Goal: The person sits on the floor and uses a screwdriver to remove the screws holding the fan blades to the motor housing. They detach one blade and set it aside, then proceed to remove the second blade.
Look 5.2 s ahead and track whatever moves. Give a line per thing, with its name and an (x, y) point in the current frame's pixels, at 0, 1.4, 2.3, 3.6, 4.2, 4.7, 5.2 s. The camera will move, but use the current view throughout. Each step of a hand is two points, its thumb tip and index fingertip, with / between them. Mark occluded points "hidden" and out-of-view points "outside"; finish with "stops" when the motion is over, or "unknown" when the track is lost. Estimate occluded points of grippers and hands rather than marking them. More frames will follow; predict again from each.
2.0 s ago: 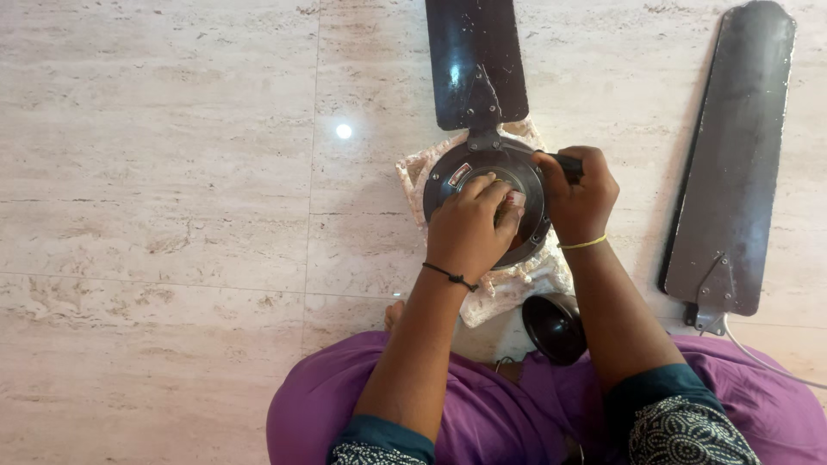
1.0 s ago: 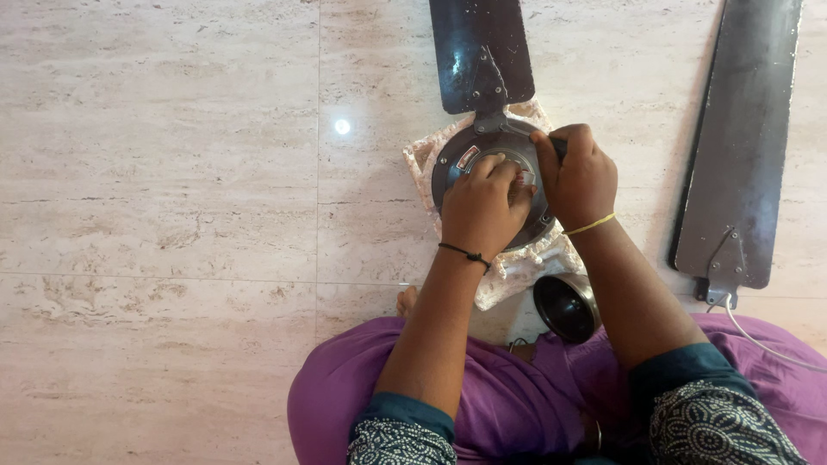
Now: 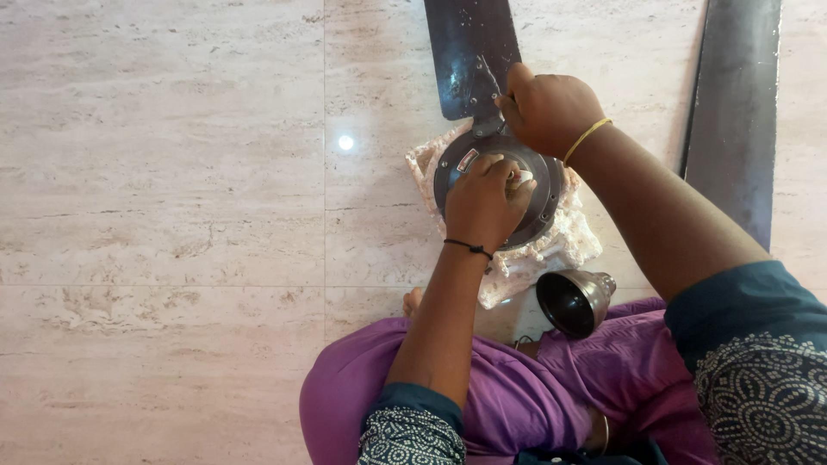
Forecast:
black-handled screwdriver: (510, 110) (510, 93) (502, 103) (508, 81) (514, 75) (514, 77) (514, 87)
left hand: (531, 185)/(515, 179) (524, 181)/(513, 161) (543, 183)/(508, 154) (555, 219)/(498, 143) stops
right hand: (502, 101)/(522, 97) (514, 46)/(525, 90) (491, 83)/(502, 72) (491, 91)/(490, 62) (514, 63)/(507, 44) (518, 64)/(500, 31) (485, 84)/(489, 64)

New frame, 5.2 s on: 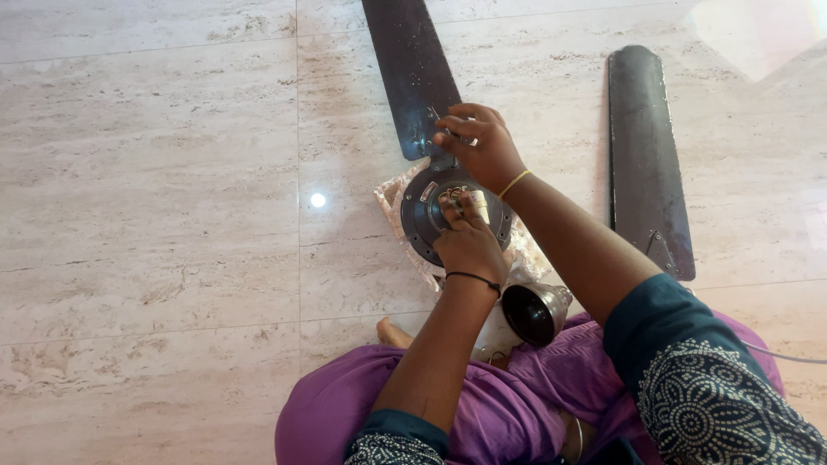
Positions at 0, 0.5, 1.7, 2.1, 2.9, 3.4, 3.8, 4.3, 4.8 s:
black-handled screwdriver: (463, 141) (456, 134) (465, 145) (466, 145) (461, 143) (458, 137) (461, 143) (477, 144) (508, 135)
left hand: (510, 254)/(456, 192) (505, 249)/(457, 192) (487, 236)/(457, 190) (497, 243)/(457, 193) (496, 243)/(459, 192) (497, 245)/(458, 194) (501, 249)/(458, 198) (492, 246)/(459, 197) (507, 259)/(461, 198)
right hand: (439, 139)/(441, 123) (436, 140)/(447, 131) (463, 135)/(464, 121) (463, 137)/(461, 121) (457, 133)/(454, 122) (463, 124)/(451, 109) (466, 133)/(451, 122) (467, 150)/(469, 141) (485, 134)/(486, 127)

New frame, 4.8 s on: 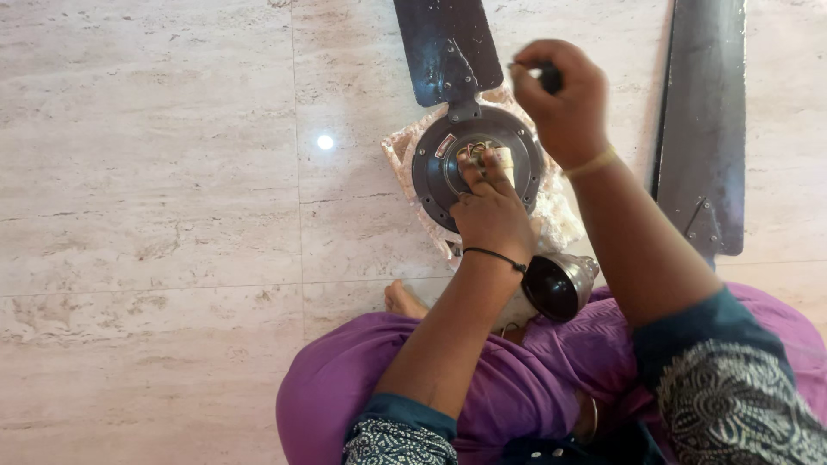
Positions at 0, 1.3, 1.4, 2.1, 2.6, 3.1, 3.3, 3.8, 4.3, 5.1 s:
black-handled screwdriver: (545, 76) (548, 266) (547, 266) (543, 266) (537, 267) (532, 265) (543, 263) (720, 359) (632, 322) (628, 323)
left hand: (530, 221)/(482, 151) (515, 179)/(485, 124) (516, 179)/(482, 126) (519, 199)/(480, 134) (515, 208)/(481, 132) (515, 231)/(480, 132) (521, 225)/(483, 132) (498, 143)/(475, 132) (496, 144)/(475, 140) (507, 151)/(477, 137)
right hand: (517, 75)/(519, 66) (486, 253)/(485, 251) (487, 255)/(486, 251) (490, 257)/(485, 246) (485, 262)/(484, 252) (484, 262)/(487, 255) (486, 257)/(482, 236) (591, 339)/(597, 310) (534, 330)/(534, 308) (531, 336)/(533, 310)

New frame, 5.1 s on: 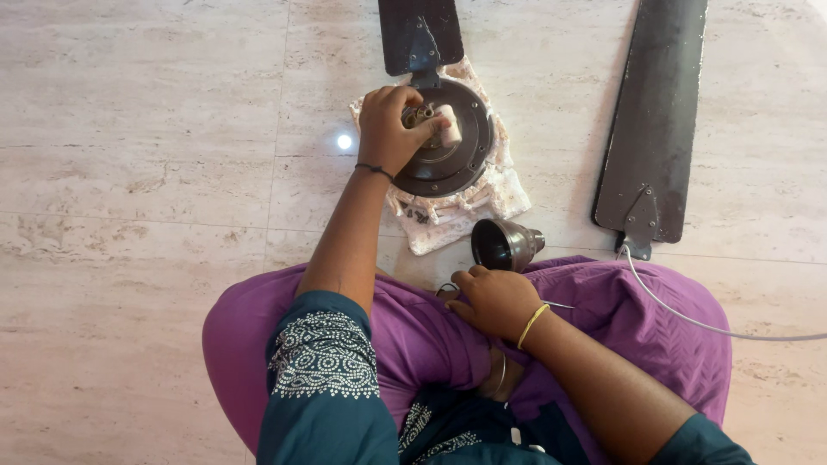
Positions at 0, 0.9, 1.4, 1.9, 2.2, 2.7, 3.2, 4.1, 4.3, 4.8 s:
white cylindrical fan capacitor: (448, 125) (430, 132) (446, 129) (440, 99) (446, 125) (436, 134) (441, 94) (421, 97) (416, 98) (430, 107)
left hand: (444, 123)/(417, 108) (440, 115)/(423, 112) (411, 115)/(435, 103) (429, 112)/(427, 106) (424, 109)/(429, 95) (435, 112)/(426, 105) (417, 112)/(431, 108) (457, 133)/(443, 128) (448, 132)/(428, 130) (477, 131)/(435, 118)

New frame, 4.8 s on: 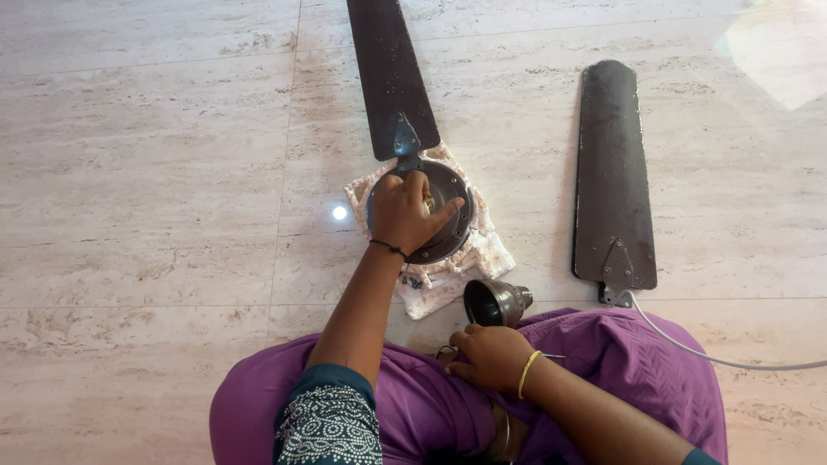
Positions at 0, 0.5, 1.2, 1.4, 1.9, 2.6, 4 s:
white cylindrical fan capacitor: (420, 190) (434, 198) (433, 201) (426, 196) (409, 182) (435, 202) hidden
left hand: (461, 208)/(424, 199) (457, 207)/(413, 179) (462, 209)/(419, 185) (459, 200)/(428, 195) (482, 219)/(420, 181) (465, 217)/(424, 177) (470, 209)/(430, 187)

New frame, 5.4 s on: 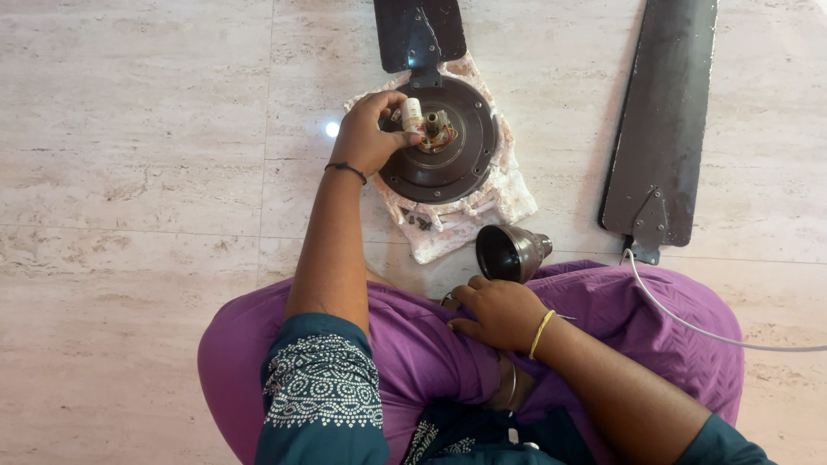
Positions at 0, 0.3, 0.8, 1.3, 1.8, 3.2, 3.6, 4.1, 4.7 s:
white cylindrical fan capacitor: (412, 116) (409, 113) (414, 125) (414, 126) (406, 119) (443, 121) (425, 105) hidden hidden
left hand: (420, 143)/(406, 103) (416, 118)/(405, 101) (416, 112)/(408, 104) (407, 102)/(406, 105) (420, 105)/(410, 145) (474, 126)/(421, 85) (495, 132)/(440, 115) (498, 142)/(451, 124) (497, 139)/(444, 85)

